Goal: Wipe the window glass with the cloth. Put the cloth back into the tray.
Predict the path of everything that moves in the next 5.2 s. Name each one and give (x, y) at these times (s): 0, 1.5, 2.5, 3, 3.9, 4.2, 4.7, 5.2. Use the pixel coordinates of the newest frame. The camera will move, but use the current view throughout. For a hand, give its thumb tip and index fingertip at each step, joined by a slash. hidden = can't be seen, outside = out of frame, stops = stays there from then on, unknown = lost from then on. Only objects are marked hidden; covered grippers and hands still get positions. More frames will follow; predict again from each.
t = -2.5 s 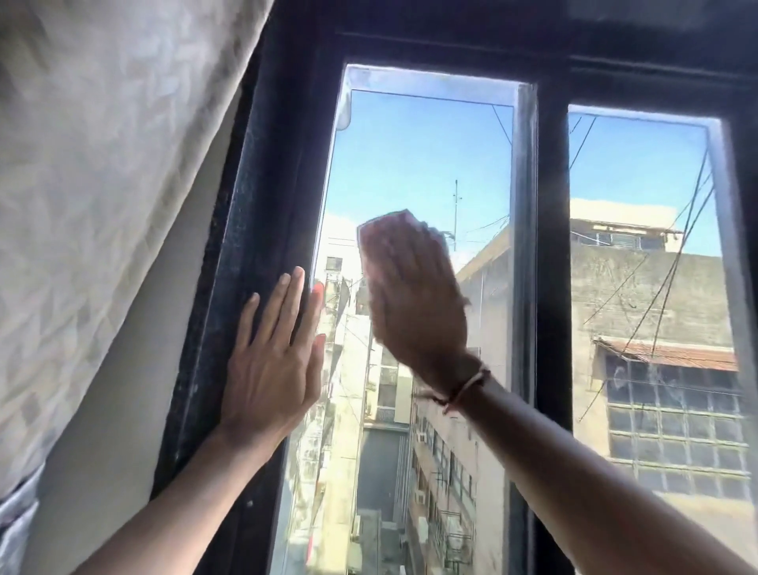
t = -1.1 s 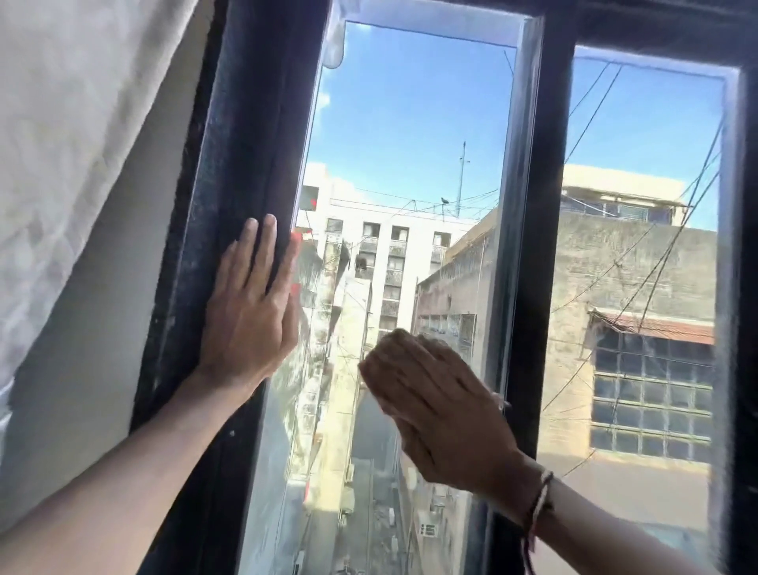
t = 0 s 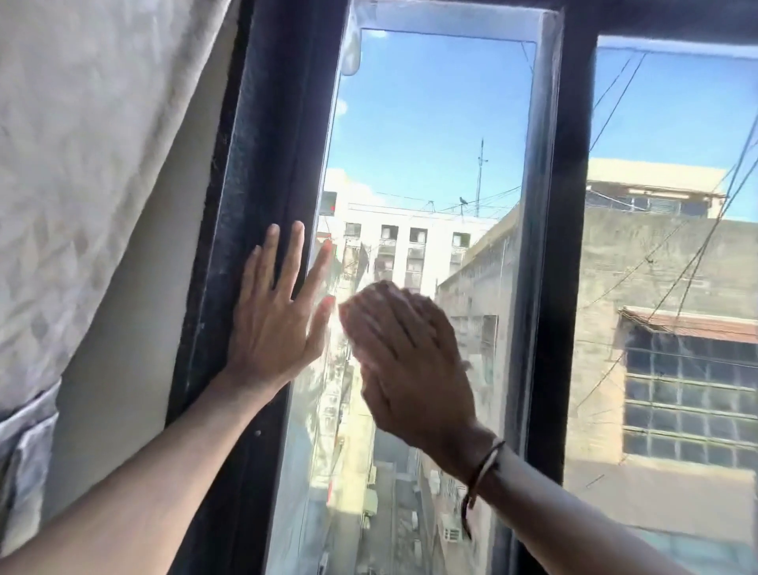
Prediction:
red and white checkered cloth: (391, 326) (682, 213) (628, 414) (639, 438) (640, 209) (731, 299) outside hidden
left hand: (331, 293)/(322, 242) (571, 310)/(561, 255) (569, 310)/(561, 255) (575, 310)/(563, 256) (567, 310)/(556, 254) (566, 312)/(556, 256) outside/(539, 485) unknown
right hand: (376, 352)/(355, 301) (663, 225)/(665, 178) (632, 445)/(594, 399) (635, 472)/(607, 418) (629, 236)/(622, 181) (713, 326)/(704, 270) outside unknown

